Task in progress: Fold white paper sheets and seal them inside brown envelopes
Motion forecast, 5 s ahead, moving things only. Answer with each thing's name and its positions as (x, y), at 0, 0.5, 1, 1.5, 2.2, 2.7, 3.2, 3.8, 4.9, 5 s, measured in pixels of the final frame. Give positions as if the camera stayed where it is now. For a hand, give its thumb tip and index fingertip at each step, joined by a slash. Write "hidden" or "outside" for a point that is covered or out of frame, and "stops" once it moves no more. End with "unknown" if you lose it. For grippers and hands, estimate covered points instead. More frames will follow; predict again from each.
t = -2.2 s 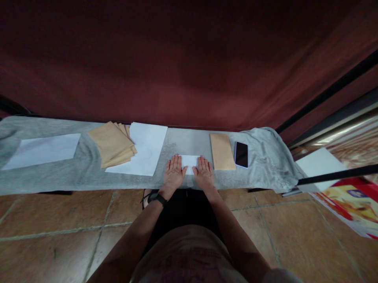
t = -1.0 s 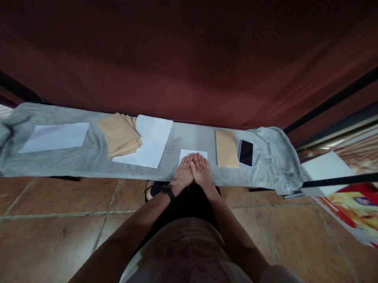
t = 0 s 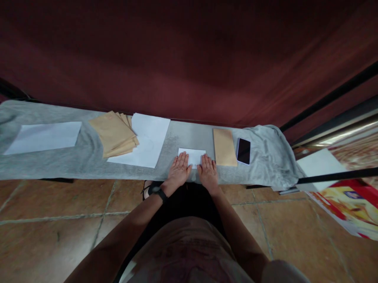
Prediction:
left hand: (190, 167)/(188, 156) (194, 162)/(194, 152) (185, 160)/(182, 150) (181, 160)/(176, 150) (182, 158)/(181, 151) (176, 155)/(181, 154) (178, 161)/(177, 165) (184, 160)/(183, 154) (184, 163)/(179, 152) (183, 163)/(180, 152)
right hand: (199, 166)/(203, 157) (199, 167)/(199, 158) (197, 164)/(201, 156) (195, 165)/(200, 155) (192, 167)/(200, 157) (204, 161)/(201, 159) (204, 155)/(202, 152) (191, 163)/(192, 154) (190, 162)/(193, 154) (187, 162)/(188, 155)

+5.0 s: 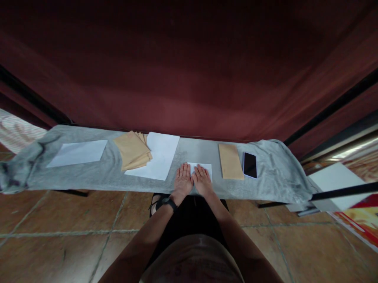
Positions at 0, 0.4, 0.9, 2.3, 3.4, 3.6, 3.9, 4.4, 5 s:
folded white paper sheet: (199, 172) (195, 172) (192, 172) (190, 171) (193, 170) stops
brown envelope: (131, 149) (131, 149) (131, 149) (131, 149) (131, 146) (130, 146) (130, 145) (140, 150) (173, 166)
left hand: (191, 176)/(188, 166) (196, 177)/(197, 168) (199, 180)/(200, 170) (192, 181)/(189, 170) (139, 158)/(138, 158) (139, 158)/(138, 158) (139, 159)/(140, 157) (151, 162)/(152, 161) (185, 185)/(189, 181)
right hand: (195, 175)/(196, 168) (200, 175)/(201, 166) (202, 176)/(206, 167) (200, 177)/(204, 168) (198, 177)/(204, 168) (198, 177)/(204, 167) (198, 177)/(204, 167) (198, 177)/(203, 167) (185, 177)/(182, 174)

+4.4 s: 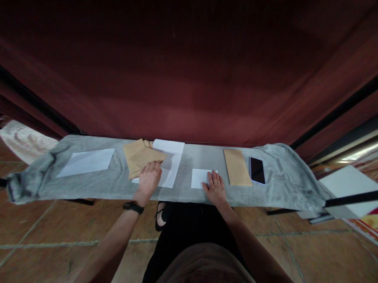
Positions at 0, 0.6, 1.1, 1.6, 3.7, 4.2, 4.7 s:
brown envelope: (148, 158) (180, 173) (189, 180) (194, 182) (208, 201) (199, 197) (189, 188)
left hand: (158, 170)/(159, 169) (193, 193)/(196, 188) (195, 198)/(201, 174) (200, 193)/(208, 175) (205, 210)/(220, 197) (193, 205)/(204, 189) (189, 197)/(196, 178)
right hand: (205, 184)/(210, 174) (193, 184)/(189, 182) (208, 185)/(202, 179) unknown

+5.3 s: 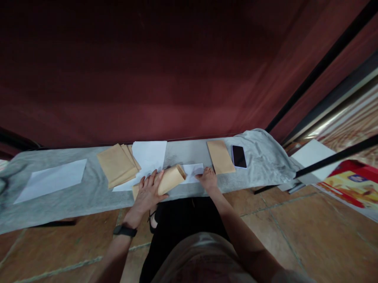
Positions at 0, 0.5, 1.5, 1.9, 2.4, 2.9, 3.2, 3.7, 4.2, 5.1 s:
brown envelope: (160, 184) (156, 186) (162, 184) (171, 181) (174, 179) (175, 179) (176, 178) (179, 175) (183, 162) (188, 163)
left hand: (165, 193)/(162, 172) (162, 197)/(158, 175) (168, 196)/(165, 173) (177, 193)/(175, 170) (179, 191)/(178, 170) (181, 190)/(180, 169) (181, 190)/(180, 169) (181, 188)/(179, 168) (188, 177)/(184, 172) (189, 170)/(189, 162)
right hand: (197, 176)/(205, 171) (201, 175)/(202, 172) (197, 173)/(197, 178) (193, 175)/(192, 181) (194, 175)/(193, 177) (196, 175)/(197, 175) (196, 175)/(198, 169) (197, 173)/(197, 175) (196, 176)/(196, 174) (198, 180)/(193, 175)

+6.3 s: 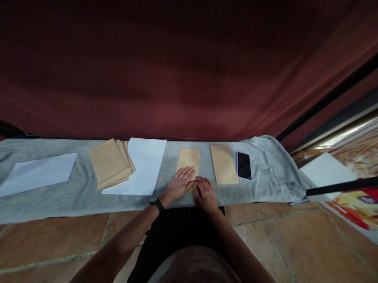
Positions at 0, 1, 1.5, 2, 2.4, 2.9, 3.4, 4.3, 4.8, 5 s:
left hand: (193, 183)/(195, 173) (182, 193)/(189, 188) (187, 194)/(191, 191) (183, 189)/(185, 186) (188, 185)/(194, 176) (197, 166)/(197, 156) (194, 175)/(196, 166) (189, 212)/(189, 192) (187, 211)/(188, 192) (186, 210)/(187, 191)
right hand: (197, 189)/(193, 183) (194, 171)/(194, 162) (199, 191)/(195, 187) (189, 198)/(186, 188) (188, 201)/(189, 188) (187, 201)/(187, 188) (188, 201)/(188, 189) (193, 202)/(193, 189) (189, 206)/(189, 192) (187, 206)/(188, 192)

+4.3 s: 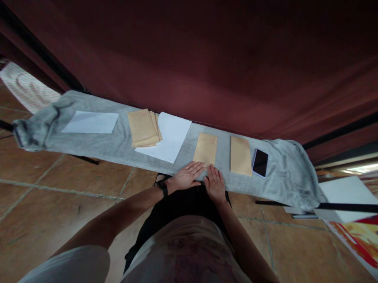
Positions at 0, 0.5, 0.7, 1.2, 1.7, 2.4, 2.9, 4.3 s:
brown envelope: (204, 151) (205, 151) (205, 150) (206, 151) (207, 151) (207, 150) (206, 150) (215, 144)
left hand: (201, 185)/(205, 169) (200, 184)/(204, 169) (199, 183)/(203, 168) (198, 180)/(200, 166) (203, 176)/(206, 164) (216, 153)/(217, 145) (213, 151)/(214, 144) (211, 161)/(210, 155)
right hand: (206, 178)/(208, 168) (202, 180)/(204, 169) (201, 180)/(203, 169) (206, 180)/(209, 170) (205, 180)/(208, 170) (204, 179)/(207, 169) (204, 179)/(207, 169) (211, 162)/(208, 166)

